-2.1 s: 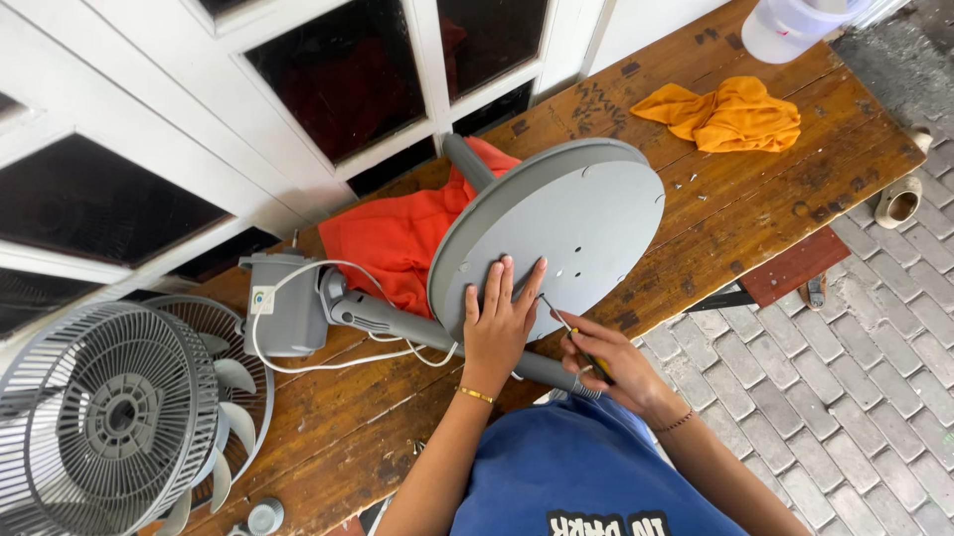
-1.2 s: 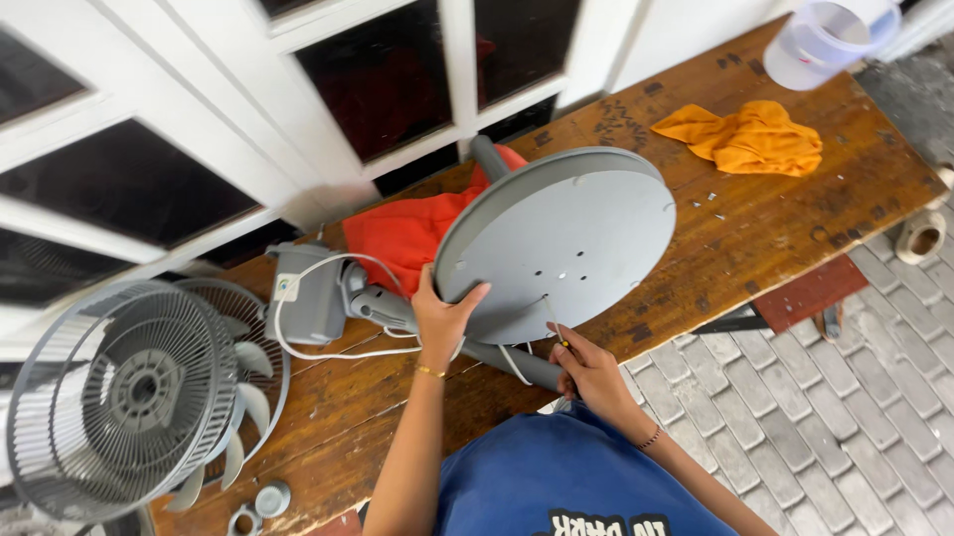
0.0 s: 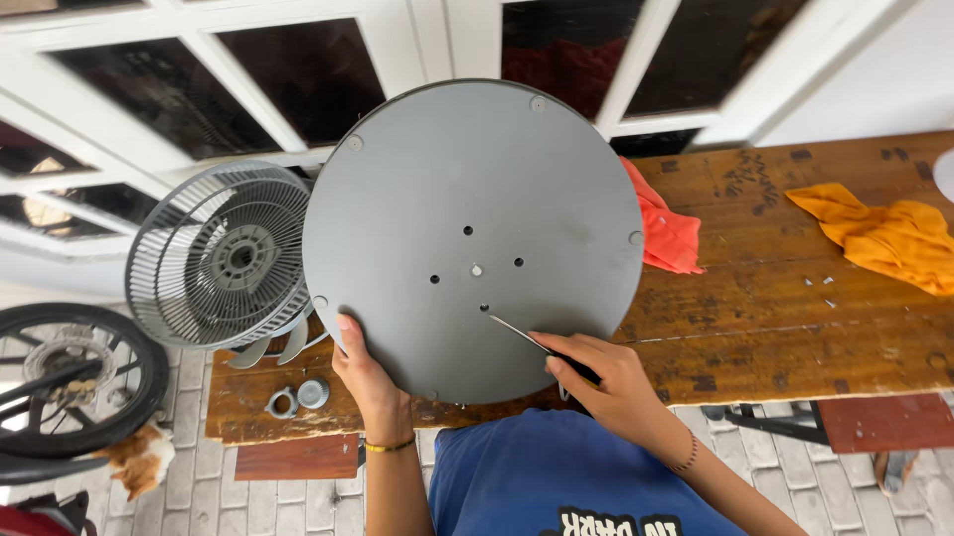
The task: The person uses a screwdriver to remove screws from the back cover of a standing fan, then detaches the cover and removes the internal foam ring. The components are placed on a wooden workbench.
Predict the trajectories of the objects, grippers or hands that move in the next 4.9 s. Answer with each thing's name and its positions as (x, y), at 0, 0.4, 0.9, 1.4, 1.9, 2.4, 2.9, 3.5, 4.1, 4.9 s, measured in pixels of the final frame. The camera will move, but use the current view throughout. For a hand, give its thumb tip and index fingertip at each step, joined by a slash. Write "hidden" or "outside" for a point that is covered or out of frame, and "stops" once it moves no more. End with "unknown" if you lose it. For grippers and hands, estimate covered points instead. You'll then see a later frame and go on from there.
yellow and black screwdriver: (549, 351) (562, 356) (521, 315) (492, 294) (481, 287) (476, 291) (468, 282) (453, 277) stops
round gray fan base shell: (474, 243) (434, 245) (413, 215) (403, 223) (402, 219) (398, 226) stops
left hand: (339, 319)/(362, 303) (287, 382)/(317, 351) (320, 287)/(323, 291) (331, 278)/(327, 280) (330, 280)/(324, 278) (326, 295)/(317, 287) (329, 300)/(318, 290) stops
right hand: (550, 365)/(533, 335) (563, 368)/(543, 342) (519, 327)/(510, 297) (497, 297)/(484, 279) (483, 292)/(475, 270) (474, 298)/(465, 278) (472, 284)/(463, 272) (475, 295)/(462, 267) (474, 300)/(452, 289) (465, 294)/(458, 275)

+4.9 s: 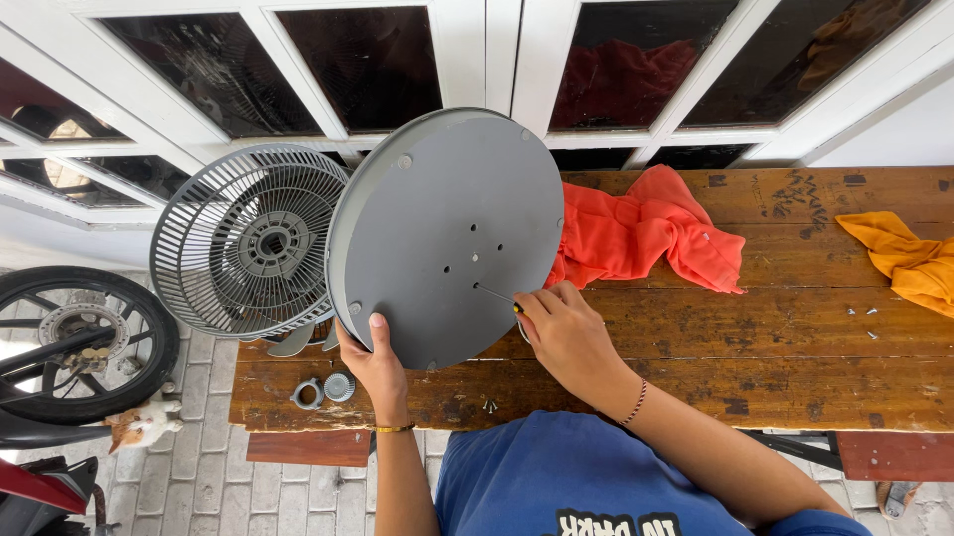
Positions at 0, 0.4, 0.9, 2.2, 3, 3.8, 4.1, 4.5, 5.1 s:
yellow and black screwdriver: (514, 304) (514, 303) (522, 305) (524, 314) (561, 325) (559, 351) (567, 353) (579, 351) (578, 358)
round gray fan base shell: (447, 241) (448, 240) (448, 241) (447, 243) (481, 253) (581, 286) (583, 285) (565, 268) (471, 231)
gray cover disc with center hole: hidden hidden hidden hidden hidden (567, 264) (566, 262) (541, 251) (407, 226)
gray pole with black flange: hidden hidden hidden hidden (377, 179) (462, 153) (463, 155) (430, 164) (341, 194)
left hand: (376, 313)/(361, 298) (377, 314)/(360, 298) (376, 315)/(360, 301) (375, 318)/(357, 303) (422, 328)/(387, 323) (528, 345)/(482, 323) (527, 348)/(484, 322) (507, 342)/(458, 321) (431, 324)/(384, 326)
right hand: (521, 317)/(516, 297) (517, 312)/(521, 297) (523, 318)/(524, 297) (527, 325)/(522, 306) (544, 317)/(528, 311) (550, 317)/(536, 316) (559, 320)/(547, 320) (566, 328)/(554, 323) (562, 346)/(551, 342)

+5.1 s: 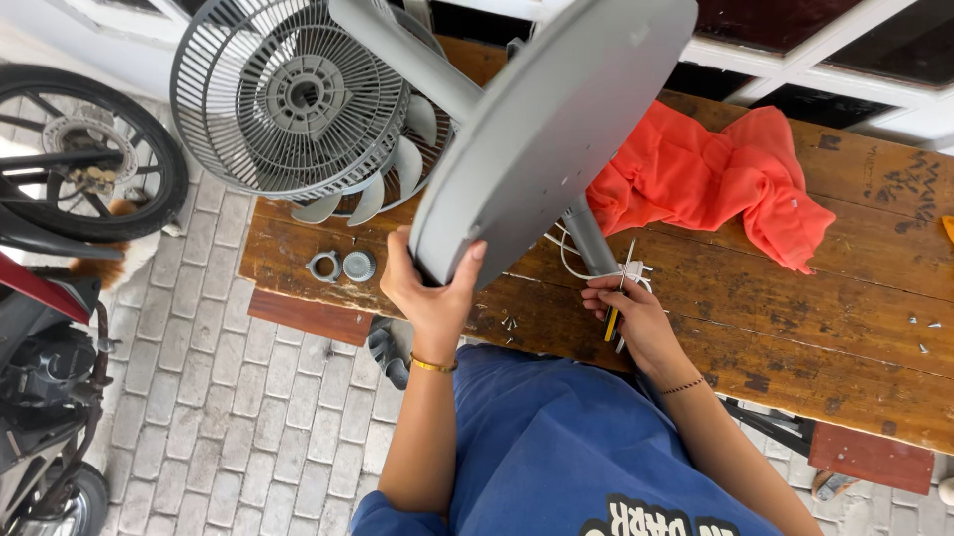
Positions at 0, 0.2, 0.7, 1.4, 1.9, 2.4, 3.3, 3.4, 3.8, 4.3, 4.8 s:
yellow and black screwdriver: (616, 308) (563, 330) (503, 355) (774, 331) (925, 355) (900, 312) (928, 328) stops
round gray fan base shell: (555, 141) (520, 144) (498, 142) (599, 196) (768, 250) (807, 265) (853, 263) (846, 256) (875, 252) (895, 251) (906, 239)
gray cover disc with center hole: (480, 119) (412, 108) (405, 91) (578, 91) (757, 127) (779, 190) (816, 195) (807, 190) (827, 190) (896, 155) (898, 151)
gray pole with black flange: (410, 60) (375, 75) (362, 75) (540, 3) (750, 107) (752, 154) (757, 158) (750, 151) (802, 132) (830, 107) (840, 96)
left hand: (483, 241)/(430, 232) (447, 229)/(411, 239) (428, 237)/(390, 246) (505, 292)/(441, 266) (677, 271)/(636, 266) (747, 283)/(704, 289) (728, 244)/(731, 233) (716, 243)/(715, 232) (758, 233)/(755, 217) (885, 166)/(886, 147) (864, 166)/(871, 156)
right hand: (601, 292)/(589, 285) (556, 337)/(550, 329) (519, 349)/(518, 346) (759, 323)/(767, 323) (906, 345)/(906, 349) (888, 320)/(918, 305) (746, 292)/(827, 234) (746, 290)/(821, 234) (804, 283)/(831, 233) (880, 212)/(933, 165) (890, 205)/(923, 169)

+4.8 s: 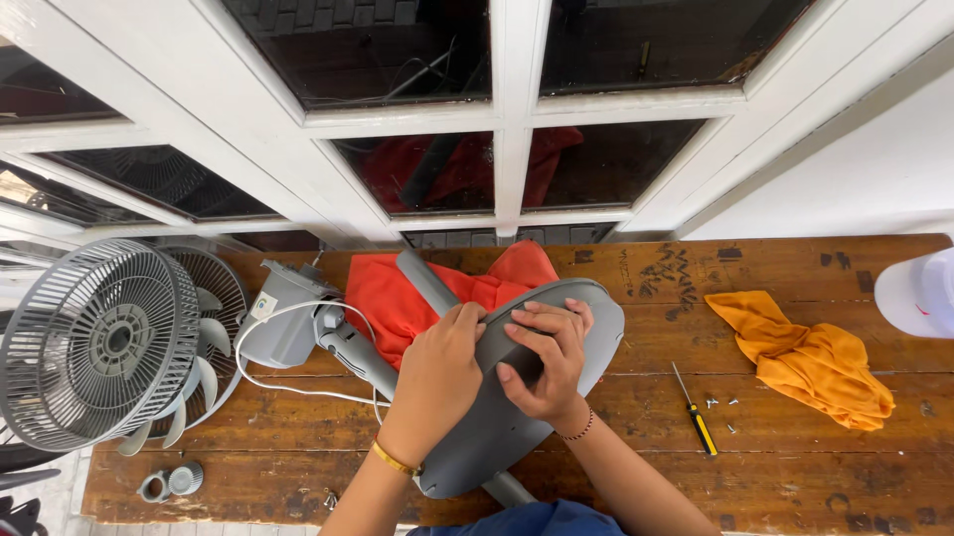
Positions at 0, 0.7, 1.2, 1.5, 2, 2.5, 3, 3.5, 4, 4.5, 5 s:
round gray fan base shell: (519, 387) (524, 390) (550, 419) (533, 438) (530, 414) (527, 406) (559, 421) (541, 421) (545, 419) (543, 419) (538, 443)
gray cover disc with center hole: (495, 314) (486, 311) (533, 336) (501, 352) (500, 345) (504, 335) (515, 358) (498, 348) stops
gray pole with black flange: (429, 284) (428, 299) (508, 303) (477, 320) (474, 303) (471, 296) (491, 316) (467, 311) (473, 307) (469, 313) (464, 322)
left hand: (476, 329)/(478, 321) (499, 338)/(484, 346) (492, 383)/(482, 360) (488, 360)/(488, 344) (472, 361)/(481, 349) (451, 349)/(453, 381) (437, 414)/(453, 395) (484, 373)/(495, 348) (466, 364)/(481, 358) (428, 430)/(443, 413) (479, 361)/(490, 340)
right hand: (499, 360)/(513, 327) (624, 290)/(597, 284) (578, 348)/(602, 307) (521, 381)/(525, 344) (486, 378)/(498, 364) (590, 362)/(633, 329) (555, 401)/(580, 328) (496, 405)/(516, 361) (520, 400)/(554, 352) (553, 378)/(578, 316) (546, 384)/(561, 347)

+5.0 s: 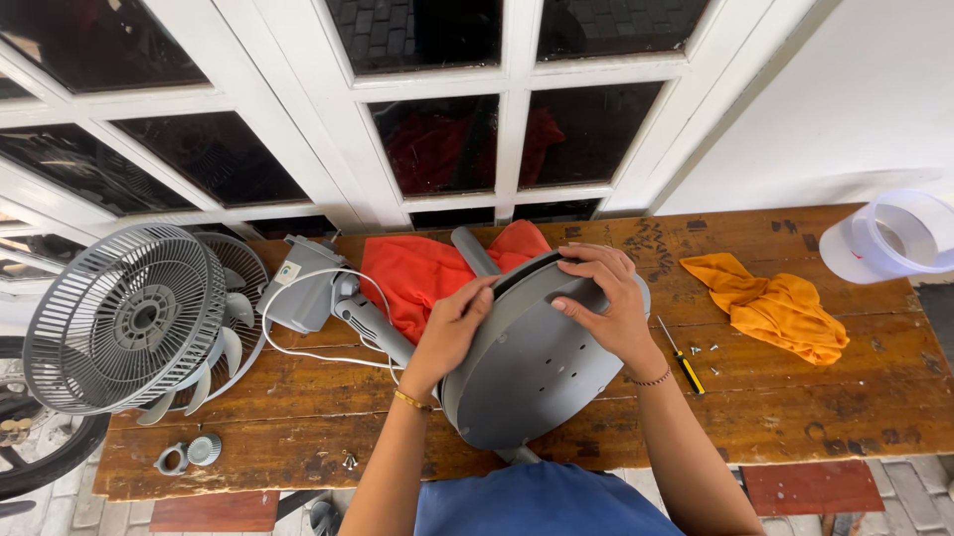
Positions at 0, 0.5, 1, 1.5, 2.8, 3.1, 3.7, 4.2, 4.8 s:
round gray fan base shell: (547, 354) (551, 354) (564, 343) (564, 350) (574, 365) stops
gray cover disc with center hole: (504, 277) (501, 278) (506, 301) (495, 275) (492, 270) (502, 284) (565, 273) (456, 236) (478, 256)
gray pole with black flange: (477, 256) (466, 258) (443, 219) (421, 250) (427, 256) (436, 266) (513, 248) (560, 311) (710, 303)
left hand: (491, 291)/(499, 278) (492, 287)/(494, 276) (531, 312)/(528, 288) (485, 296)/(480, 275) (452, 305)/(446, 285) (450, 313)/(444, 292) (488, 335)/(485, 325) (416, 300)/(397, 303) (442, 312)/(421, 317)
right hand: (551, 305)/(563, 271) (559, 256)/(566, 263) (649, 300)/(638, 301) (663, 320)/(660, 320) (496, 318)/(541, 261) (511, 325)/(550, 268) (536, 346)/(605, 287) (618, 410)/(679, 328) (815, 408)/(778, 363)

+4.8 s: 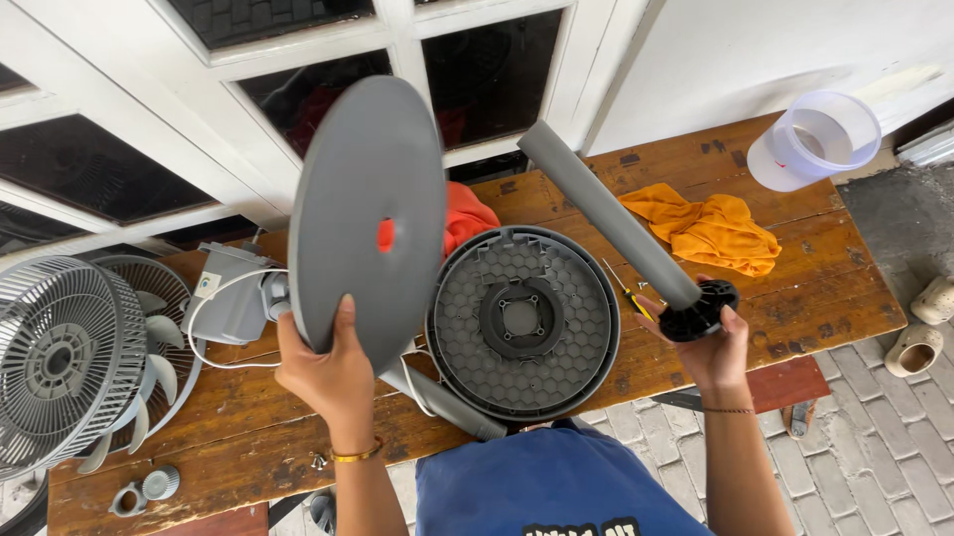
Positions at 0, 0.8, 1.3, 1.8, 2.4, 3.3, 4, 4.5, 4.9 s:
gray cover disc with center hole: (371, 231) (574, 208) (569, 181) (532, 212) (539, 217) (562, 228) (565, 244) (513, 279) (520, 273)
gray pole with black flange: (623, 231) (594, 235) (707, 203) (678, 177) (666, 188) (681, 212) (691, 220) stops
left hand: (345, 296)/(325, 306) (542, 270)/(510, 252) (547, 253)/(518, 246) (503, 276)/(481, 274) (508, 278)/(485, 272) (527, 289)/(508, 284) (528, 303)/(507, 297) (483, 349)/(463, 344) (475, 331)/(458, 324)
right hand: (726, 309)/(695, 274) (638, 315)/(641, 269) (657, 259)/(671, 239) (627, 222)/(636, 201) (630, 221)/(641, 199) (710, 256)/(724, 233) (654, 295)/(654, 277) (642, 294)/(643, 283) (659, 300)/(658, 295)

